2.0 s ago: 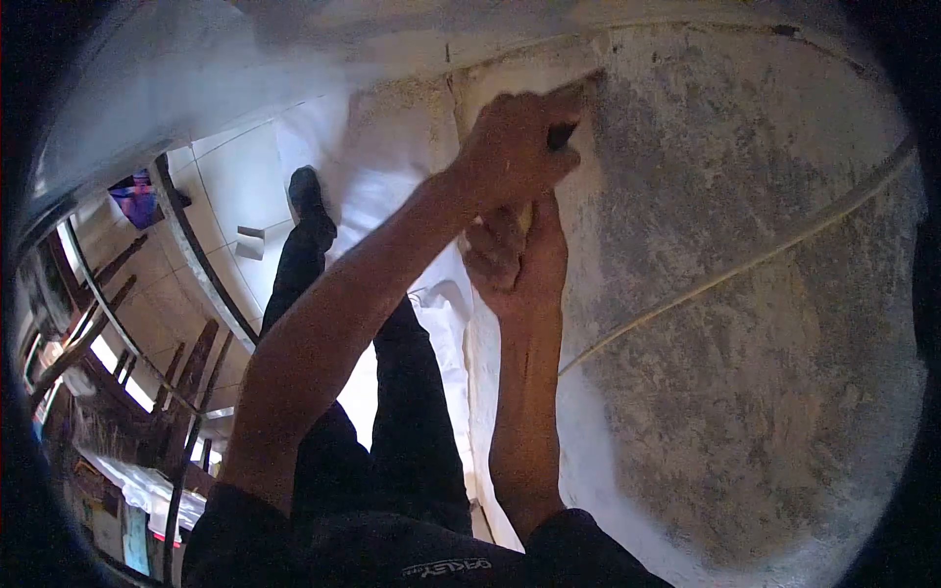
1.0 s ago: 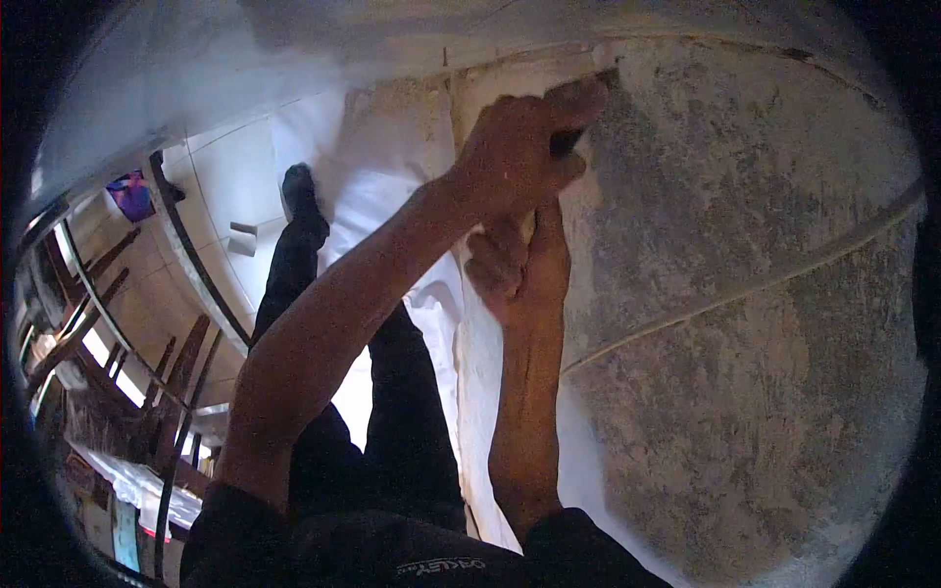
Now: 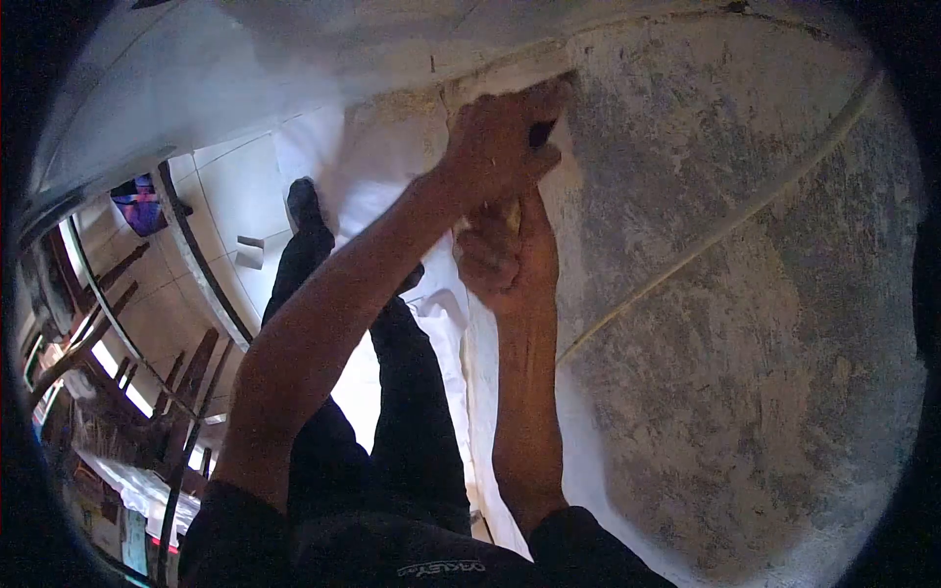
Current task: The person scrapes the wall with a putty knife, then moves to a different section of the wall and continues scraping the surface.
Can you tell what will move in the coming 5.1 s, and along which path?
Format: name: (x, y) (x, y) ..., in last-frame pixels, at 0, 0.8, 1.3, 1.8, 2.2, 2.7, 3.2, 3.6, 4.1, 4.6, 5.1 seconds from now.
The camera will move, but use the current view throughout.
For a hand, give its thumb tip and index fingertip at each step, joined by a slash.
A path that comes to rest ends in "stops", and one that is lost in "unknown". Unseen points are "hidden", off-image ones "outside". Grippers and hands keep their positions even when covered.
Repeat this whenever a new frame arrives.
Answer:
putty knife with wooden handle: (537, 143) (533, 112) (493, 193) (482, 270) (528, 253) (613, 199) (578, 154) (527, 158) (537, 157) (485, 154) (442, 312)
left hand: (544, 147)/(559, 92) (545, 131)/(553, 94) (506, 154)/(507, 125) (481, 294)/(460, 243) (561, 242)/(553, 188) (618, 200)/(610, 170) (588, 149)/(567, 127) (555, 153)/(530, 137) (550, 145)/(546, 116) (482, 158)/(499, 126) (451, 308)/(448, 273)
right hand: (533, 174)/(509, 201) (529, 153)/(500, 177) (500, 215)/(473, 232) (473, 342)/(490, 317) (459, 456)/(472, 413) (433, 408)/(441, 394) (428, 397)/(429, 391) (437, 398)/(433, 394) (442, 395)/(436, 390) (444, 391)/(439, 387) (433, 397)/(430, 359)

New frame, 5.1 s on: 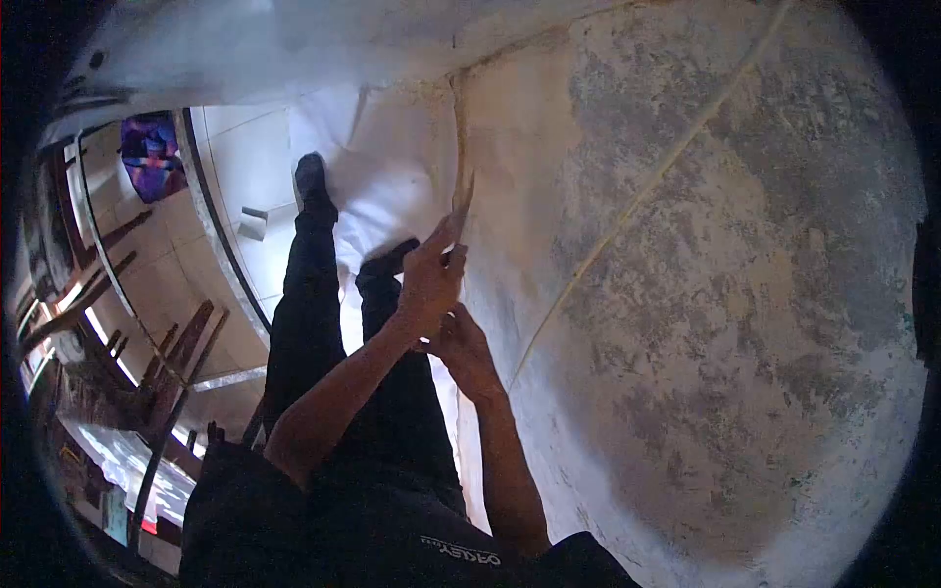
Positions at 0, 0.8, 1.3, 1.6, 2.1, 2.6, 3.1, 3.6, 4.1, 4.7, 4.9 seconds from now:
putty knife with wooden handle: (450, 250) (533, 223) (539, 214) (536, 219) (543, 183) (568, 211) (570, 175) (562, 173) (563, 164) stops
left hand: (457, 249)/(457, 216) (539, 235)/(566, 171) (541, 229)/(566, 171) (538, 230)/(567, 172) (550, 199)/(565, 138) (578, 220)/(573, 168) (578, 192)/(564, 158) (572, 184)/(563, 168) (573, 165)/(560, 150) (567, 165)/(553, 156) (573, 177)/(565, 160)
right hand: (438, 327)/(435, 297) (525, 255)/(512, 272) (529, 240)/(515, 266) (529, 239)/(511, 267) (543, 221)/(515, 230) (586, 249)/(570, 242) (589, 213)/(581, 204) (556, 202)/(554, 189) (565, 195)/(555, 187) (558, 186)/(559, 190) (567, 204)/(563, 196)

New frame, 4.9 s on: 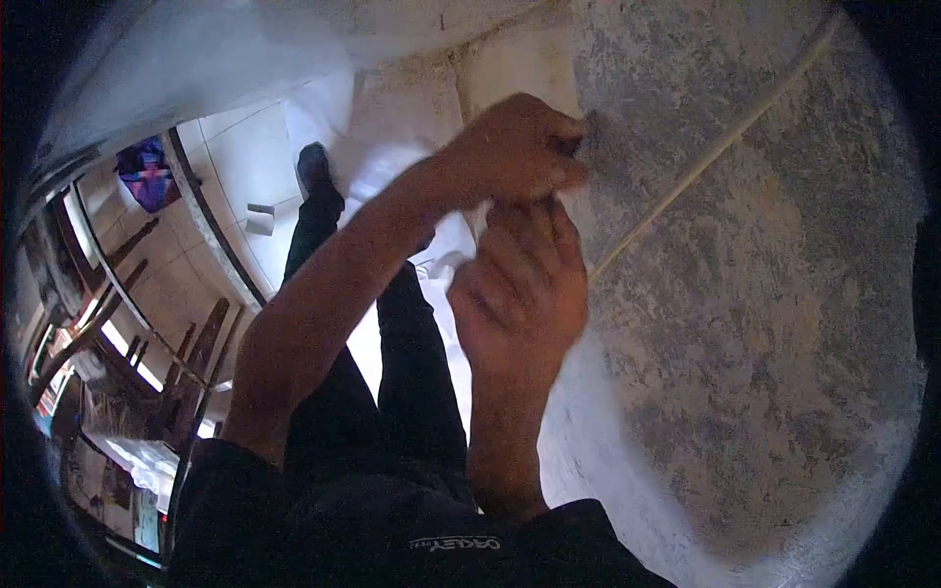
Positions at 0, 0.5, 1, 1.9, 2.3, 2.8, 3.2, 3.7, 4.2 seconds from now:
putty knife with wooden handle: (560, 162) (551, 162) (542, 159) (547, 187) (553, 180) (541, 170) (543, 159) (535, 109) (530, 100)
left hand: (579, 176)/(570, 153) (573, 173)/(562, 157) (562, 162)/(550, 160) (567, 196)/(570, 163) (568, 180)/(565, 144) (550, 169)/(555, 128) (559, 169)/(569, 122) (557, 120)/(556, 89) (564, 113)/(548, 91)
right hand: (567, 224)/(561, 219) (572, 270)/(555, 244) (534, 234)/(525, 209) (544, 236)/(538, 253) (546, 220)/(532, 225) (539, 203)/(520, 199) (539, 200)/(520, 210) (543, 146)/(534, 159) (535, 129)/(524, 131)

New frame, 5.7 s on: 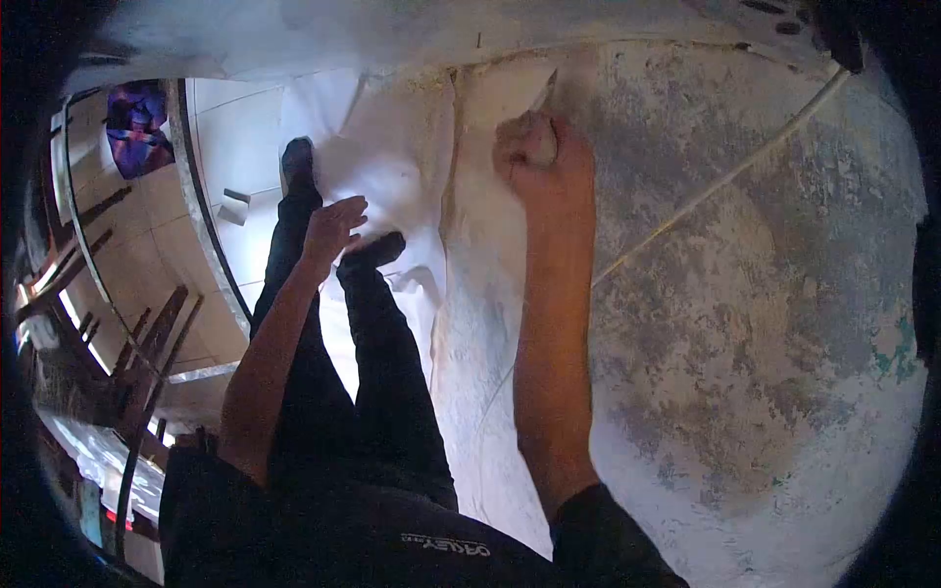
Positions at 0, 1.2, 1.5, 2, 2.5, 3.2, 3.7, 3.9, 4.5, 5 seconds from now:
putty knife with wooden handle: (540, 113) (529, 274) (524, 265) (518, 256) (528, 234) (521, 238) (535, 176) (526, 216) (537, 161) (538, 172)
left hand: (352, 210)/(363, 201) (550, 275)/(553, 224) (531, 270)/(557, 224) (529, 256)/(552, 221) (531, 238)/(549, 204) (529, 244)/(546, 211) (544, 189)/(557, 151) (539, 216)/(549, 183) (546, 173)/(557, 137) (549, 174)/(557, 143)
right hand: (561, 108)/(550, 120) (540, 294)/(516, 296) (520, 281)/(499, 299) (515, 273)/(488, 280) (525, 251)/(499, 259) (515, 251)/(491, 250) (531, 201)/(511, 200) (516, 228)/(502, 237) (534, 181)/(507, 184) (532, 186)/(514, 188)

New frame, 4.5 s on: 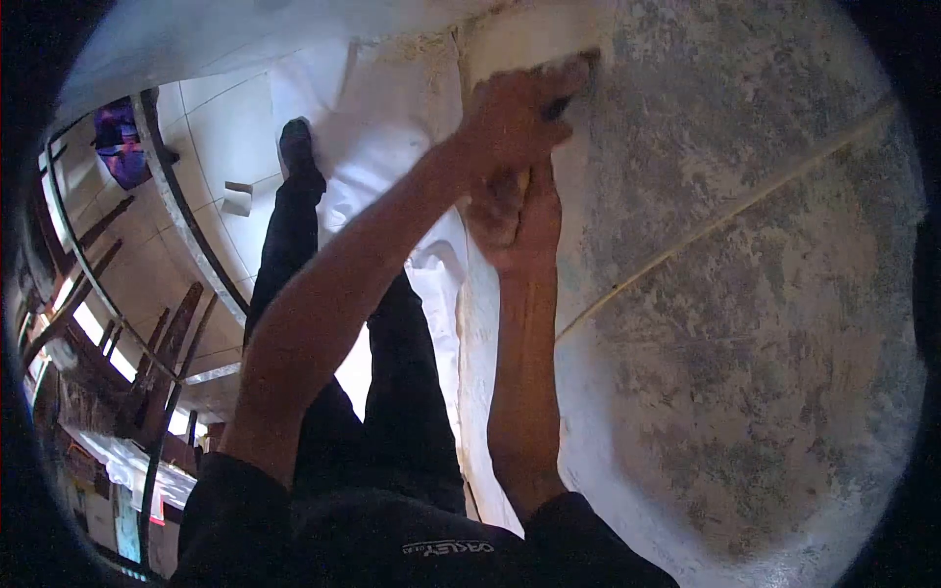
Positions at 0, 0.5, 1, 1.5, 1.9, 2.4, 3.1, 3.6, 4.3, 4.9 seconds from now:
putty knife with wooden handle: (548, 119) (550, 135) (556, 73) (557, 106) (564, 77) (564, 39) (540, 213) (538, 173) (539, 188) (537, 192)
left hand: (561, 135)/(573, 87) (566, 136)/(573, 94) (572, 96)/(582, 53) (568, 105)/(580, 64) (574, 88)/(582, 48) (578, 53)/(581, 10) (559, 217)/(588, 157) (549, 186)/(582, 123) (550, 194)/(575, 143) (559, 189)/(589, 130)
right hand: (546, 146)/(508, 152) (542, 153)/(515, 158) (553, 106)/(524, 117) (558, 123)/(533, 141) (560, 105)/(530, 109) (558, 67)/(523, 71) (536, 236)/(507, 259) (533, 201)/(496, 215) (530, 214)/(495, 220) (532, 212)/(496, 204)

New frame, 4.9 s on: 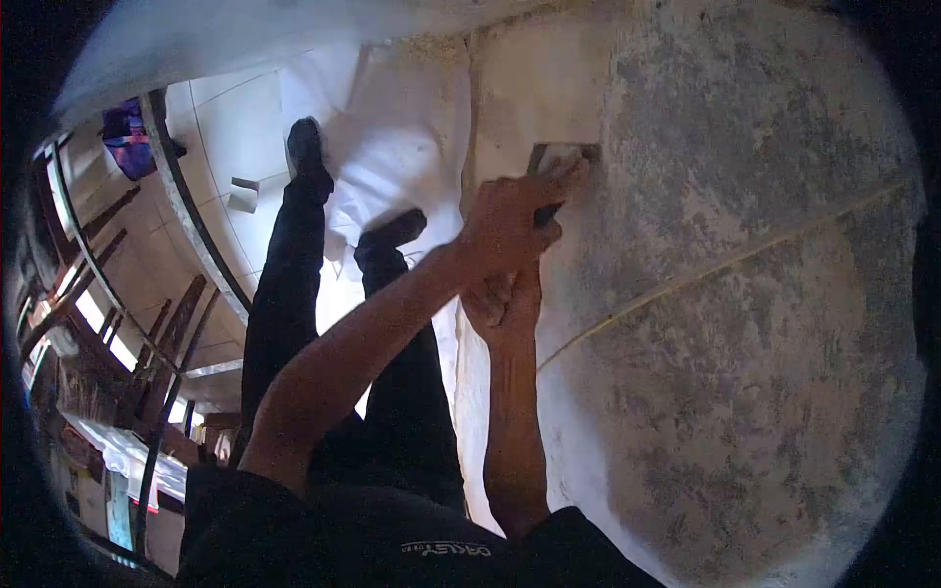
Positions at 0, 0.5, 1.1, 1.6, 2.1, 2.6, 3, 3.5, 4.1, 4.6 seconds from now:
putty knife with wooden handle: (540, 220) (565, 157) (553, 173) (574, 117) (576, 109) (572, 81) (571, 81) (579, 84) (583, 97) (486, 231)
left hand: (562, 218)/(595, 163) (578, 168)/(610, 111) (568, 180)/(604, 124) (590, 131)/(602, 83) (593, 114)/(611, 67) (586, 97)/(612, 48) (588, 94)/(605, 50) (593, 98)/(604, 48) (601, 117)/(616, 73) (397, 200)/(410, 187)
right hand: (534, 238)/(500, 230) (555, 190)/(518, 201) (547, 201)/(510, 213) (575, 143)/(542, 147) (577, 140)/(542, 140) (567, 112)/(526, 116) (565, 110)/(531, 117) (575, 110)/(548, 123) (586, 128)/(545, 141) (460, 262)/(462, 268)

